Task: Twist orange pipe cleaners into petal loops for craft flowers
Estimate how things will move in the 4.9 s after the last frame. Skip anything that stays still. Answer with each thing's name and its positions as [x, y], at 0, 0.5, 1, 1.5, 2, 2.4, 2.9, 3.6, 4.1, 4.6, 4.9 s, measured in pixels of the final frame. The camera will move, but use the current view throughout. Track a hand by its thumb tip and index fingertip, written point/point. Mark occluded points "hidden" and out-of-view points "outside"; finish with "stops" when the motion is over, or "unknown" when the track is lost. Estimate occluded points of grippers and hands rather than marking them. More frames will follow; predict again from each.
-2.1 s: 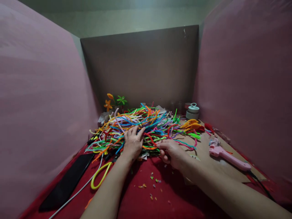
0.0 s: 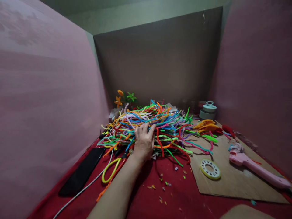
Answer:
red pipe cleaners: hidden hidden hidden [106, 124] [84, 127] [64, 130] [131, 143] [164, 133] [159, 133] [158, 132] [151, 134]
left hand: [154, 135]/[155, 125] [122, 122]/[125, 117] [116, 126]/[116, 128] [106, 124]/[108, 125] [60, 130]/[64, 126] [43, 134]/[43, 133] [114, 142]/[121, 142] [122, 123]/[121, 117] [158, 132]/[159, 140] [159, 134]/[158, 137] [147, 126]/[145, 127]

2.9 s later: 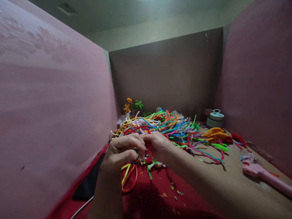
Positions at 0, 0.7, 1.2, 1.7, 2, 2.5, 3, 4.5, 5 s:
red pipe cleaners: [147, 148] [175, 139] [169, 139] [168, 138] [163, 140] [157, 138] [146, 132] [166, 142] [166, 149]
left hand: [135, 145]/[140, 145] [134, 128]/[133, 123] [170, 138]/[169, 146] [170, 140]/[169, 143] [158, 132]/[156, 133] [143, 128]/[142, 129] [136, 128]/[136, 130] [163, 134]/[165, 137] [158, 131]/[160, 135]
right hand: [140, 137]/[138, 139] [173, 142]/[169, 143] [173, 141]/[170, 143] [167, 151]/[165, 152] [169, 145]/[168, 151] [172, 144]/[171, 150] [181, 131]/[177, 135] [169, 147]/[170, 151] [168, 151]/[171, 159]

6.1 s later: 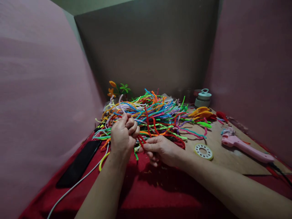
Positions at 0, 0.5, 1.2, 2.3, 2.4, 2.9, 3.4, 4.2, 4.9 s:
red pipe cleaners: [141, 140] [141, 138] [145, 128] [146, 124] [146, 124] [147, 125] [148, 130] [150, 131] [156, 123]
left hand: [129, 112]/[131, 116] [129, 113]/[131, 118] [138, 114]/[138, 111] [152, 124]/[152, 127] [152, 124]/[152, 128] [153, 127]/[151, 131] [149, 122]/[148, 126] [151, 123]/[148, 129] [161, 136]/[157, 138]
right hand: [143, 147]/[140, 153] [147, 143]/[144, 144] [149, 135]/[147, 141] [150, 134]/[151, 137] [150, 133]/[150, 137] [149, 135]/[150, 138] [150, 135]/[151, 137] [150, 135]/[150, 138] [156, 126]/[156, 128]

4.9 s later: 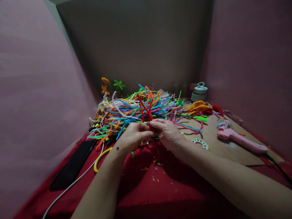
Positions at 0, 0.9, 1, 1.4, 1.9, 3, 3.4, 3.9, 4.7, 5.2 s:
red pipe cleaners: [151, 120] [147, 121] [146, 120] [142, 127] [141, 129] [138, 136] [145, 125] [153, 121] [152, 127] [153, 130]
left hand: [156, 133]/[152, 135] [147, 123]/[146, 118] [148, 124]/[149, 122] [144, 128]/[148, 129] [144, 137]/[141, 141] [143, 136]/[138, 142] [143, 131]/[141, 135] [152, 122]/[152, 123] [152, 126]/[150, 129] [155, 126]/[152, 128]
right hand: [150, 123]/[150, 124] [148, 126]/[148, 129] [147, 127]/[148, 130] [147, 132]/[150, 135] [146, 135]/[146, 140] [145, 140]/[146, 146] [146, 133]/[147, 138] [154, 123]/[152, 125] [153, 130]/[154, 136] [153, 130]/[157, 134]

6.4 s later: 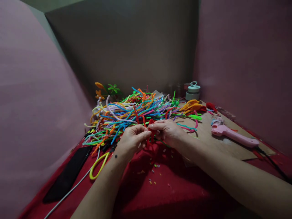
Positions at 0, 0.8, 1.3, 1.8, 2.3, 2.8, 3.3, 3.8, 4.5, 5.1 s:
left hand: [153, 131]/[149, 135] [153, 130]/[151, 138] [153, 133]/[148, 137] [154, 136]/[149, 139] [149, 132]/[148, 127] [151, 137]/[156, 135] [146, 136]/[148, 136] [145, 138]/[148, 140] [149, 134]/[147, 129] [148, 132]/[145, 132]
right hand: [149, 128]/[152, 129] [150, 126]/[153, 128] [148, 128]/[150, 130] [153, 120]/[157, 123] [155, 117]/[157, 119] [151, 124]/[152, 125] [149, 130]/[150, 132] [149, 133]/[152, 138] [148, 131]/[150, 135] [147, 128]/[148, 132]

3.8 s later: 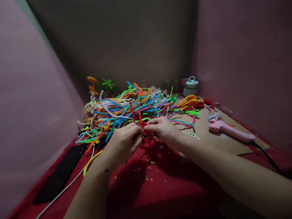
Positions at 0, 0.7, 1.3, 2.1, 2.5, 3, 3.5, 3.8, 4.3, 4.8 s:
red pipe cleaners: [145, 128] [144, 127] [142, 125] [145, 125] [145, 125] [147, 126] [145, 126] [145, 125] [145, 128] [140, 120]
left hand: [140, 135]/[144, 137] [145, 131]/[143, 125] [143, 129]/[140, 129] [147, 130]/[146, 126] [146, 131]/[144, 131] [145, 137]/[146, 140] [145, 127]/[140, 127] [145, 128]/[144, 132] [144, 130]/[145, 132] [139, 126]/[138, 126]
right hand: [145, 130]/[147, 135] [144, 128]/[145, 132] [143, 125]/[143, 129] [145, 125]/[146, 127] [147, 123]/[149, 123] [149, 121]/[151, 122] [145, 124]/[150, 126] [144, 124]/[146, 126] [145, 120]/[145, 125] [141, 129]/[144, 128]

